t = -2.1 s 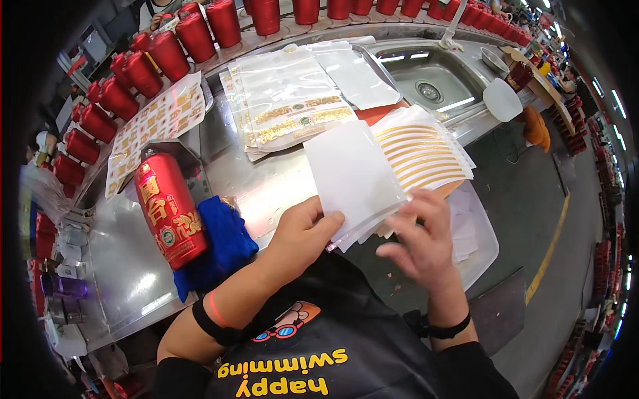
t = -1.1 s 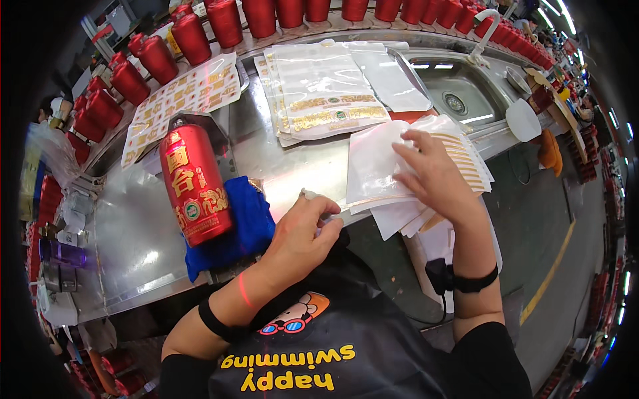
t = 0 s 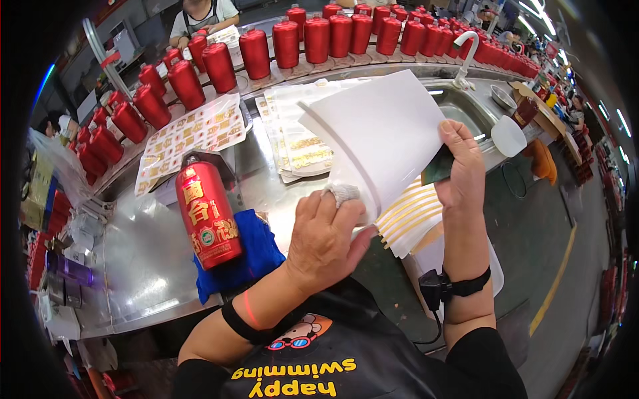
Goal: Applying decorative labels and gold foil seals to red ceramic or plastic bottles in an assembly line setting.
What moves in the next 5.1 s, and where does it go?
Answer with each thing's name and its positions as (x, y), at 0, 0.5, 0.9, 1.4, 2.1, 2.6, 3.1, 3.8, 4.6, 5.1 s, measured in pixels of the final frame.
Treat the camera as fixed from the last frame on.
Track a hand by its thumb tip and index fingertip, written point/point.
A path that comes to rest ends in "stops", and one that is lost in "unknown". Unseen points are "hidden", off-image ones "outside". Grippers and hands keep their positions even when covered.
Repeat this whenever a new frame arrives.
red bottle with gold lettering: (208, 213) (208, 213) (208, 213) (208, 213) (201, 215) (194, 217) (178, 215) stops
white backing sheet: (379, 138) (493, 173) hidden hidden hidden hidden hidden hidden hidden hidden
gold foil strip: (349, 156) (353, 193) (356, 224) (298, 227) (264, 232) (243, 235) (228, 242) (233, 210) (258, 235) (234, 255)
dark green scraper card: (437, 166) (509, 221) hidden hidden hidden (278, 238) (248, 228) (263, 223) (277, 232) (288, 218)
left hand: (366, 229)/(360, 209) (345, 228)/(347, 235) (320, 214)/(334, 226) (271, 224)/(301, 244) (223, 272)/(191, 244) (226, 265)/(194, 236) (224, 257)/(215, 224) (230, 254)/(235, 248) (276, 294)/(279, 270) (201, 279)/(201, 264)
right hand: (445, 123)/(441, 122) (522, 199)/(519, 194) (506, 258)/(504, 256) (316, 231)/(293, 220) (251, 256)/(261, 258) (262, 254)/(264, 249) (241, 255)/(241, 252) (253, 207)/(243, 169) (270, 210)/(249, 182) (278, 232)/(240, 206)

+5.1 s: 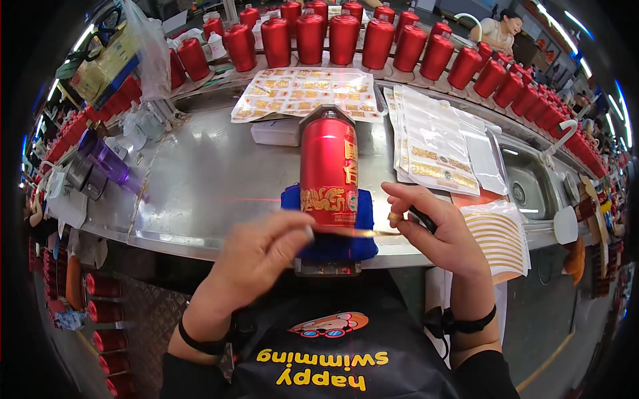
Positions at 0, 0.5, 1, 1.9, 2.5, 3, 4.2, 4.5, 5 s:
red bottle with gold lettering: (329, 173) (329, 173) (329, 173) (329, 173) (329, 173) (316, 168) stops
gold foil strip: (354, 231) (368, 231) (383, 230) (345, 236) (350, 228) (355, 228) (358, 228) (362, 228) (366, 229)
dark green scraper card: (423, 219) (404, 225) (450, 227) (395, 230) (397, 228) (404, 230) (402, 228) (401, 230) (398, 232)
left hand: (306, 242)/(307, 225) (355, 223)/(361, 199) (341, 231)/(339, 223) (321, 236)/(311, 234) (313, 222)/(299, 211) (320, 223)/(298, 200) (316, 229)/(297, 193) (326, 234)/(301, 189) (327, 235)/(306, 189)
right hand: (402, 227)/(384, 187) (385, 233)/(363, 177) (424, 234)/(414, 227) (367, 235)/(372, 229) (373, 226)/(380, 226) (382, 228)/(389, 227) stops

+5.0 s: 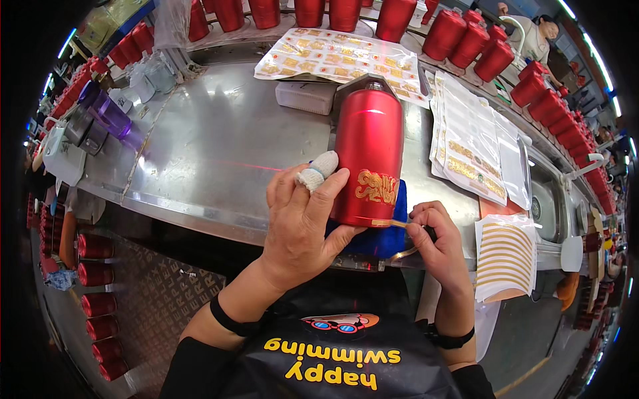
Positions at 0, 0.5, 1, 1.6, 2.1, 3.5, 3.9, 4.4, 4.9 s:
red bottle with gold lettering: (367, 156) (359, 151) (347, 151) (334, 146) (332, 141) (357, 151) (369, 152) stops
gold foil strip: (395, 223) (505, 279) (522, 304) (505, 317) hidden (499, 199) (407, 231) (386, 225) (362, 219)
dark green scraper card: (429, 233) hidden hidden hidden hidden hidden hidden (422, 239) (408, 233)
left hand: (357, 226)/(345, 172) (334, 210)/(314, 160) (319, 208)/(295, 159) (309, 207)/(282, 155) (303, 197)/(282, 150) (338, 215)/(313, 161) (359, 237)/(341, 163) (354, 223)/(331, 164) (342, 216)/(336, 213)
right hand: (410, 228)/(415, 229) (519, 283)/(518, 285) (522, 313)/(516, 318) (510, 326)/(513, 325) (518, 326)/(518, 326) (508, 210)/(508, 208) (418, 240)/(423, 233) (396, 239)/(402, 232) (380, 229)/(386, 222)

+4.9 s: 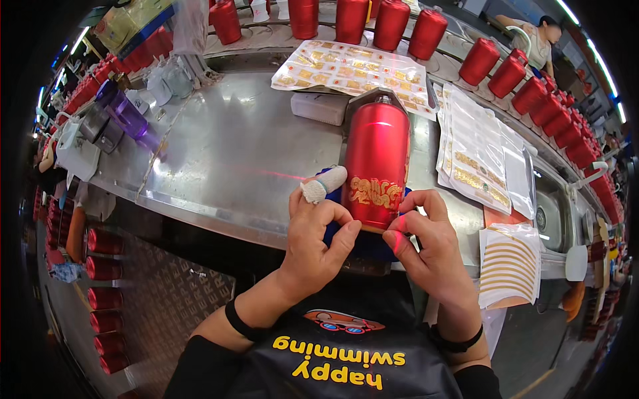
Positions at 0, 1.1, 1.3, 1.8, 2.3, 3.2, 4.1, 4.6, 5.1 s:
red bottle with gold lettering: (376, 165) (374, 161) (373, 162) (370, 160) (367, 158) (355, 148) (351, 142) (359, 152) (365, 157)
gold foil strip: (372, 229) (376, 224) (376, 224) (375, 223) (371, 220) (370, 214) (367, 210) (375, 222) (378, 224)
dark green scraper card: (414, 242) hidden hidden hidden hidden (409, 220) (412, 217) (429, 228) (431, 230)
left hand: (354, 226)/(348, 223) (358, 216)/(335, 189) (358, 214)/(335, 189) (357, 214)/(333, 187) (345, 238)/(343, 232) (340, 235)/(346, 235) (328, 226)/(338, 228) (327, 231)/(337, 237) (331, 239)/(343, 241)
right hand: (388, 238)/(394, 232) (393, 227)/(399, 226) (393, 226)/(400, 226) (390, 225)/(397, 226) (386, 225)/(395, 224) (385, 223)/(394, 225) (385, 219)/(396, 225) (402, 229)/(411, 235) (406, 229)/(414, 235)

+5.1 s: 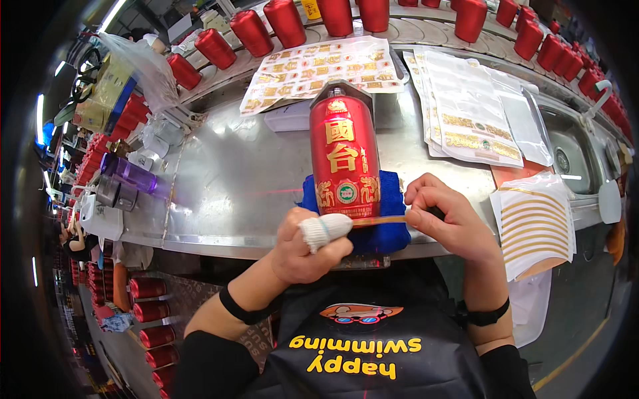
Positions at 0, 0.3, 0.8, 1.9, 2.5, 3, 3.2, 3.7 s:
dark green scraper card: (435, 213) (440, 211) (434, 213) (444, 213) hidden hidden hidden (435, 229)
left hand: (338, 246)/(347, 246) (337, 248)/(346, 248) (348, 243)/(359, 246) (340, 228)/(323, 213) (340, 233)/(324, 210) (344, 228)/(326, 185) (350, 230)/(321, 182) (347, 220)/(319, 179)
right hand: (407, 219)/(420, 223) (412, 218)/(426, 223) (407, 218)/(419, 223) (419, 220)/(433, 221) (437, 212)/(440, 209) (399, 231)/(396, 208) (403, 233)/(405, 222) (409, 241)/(419, 235)

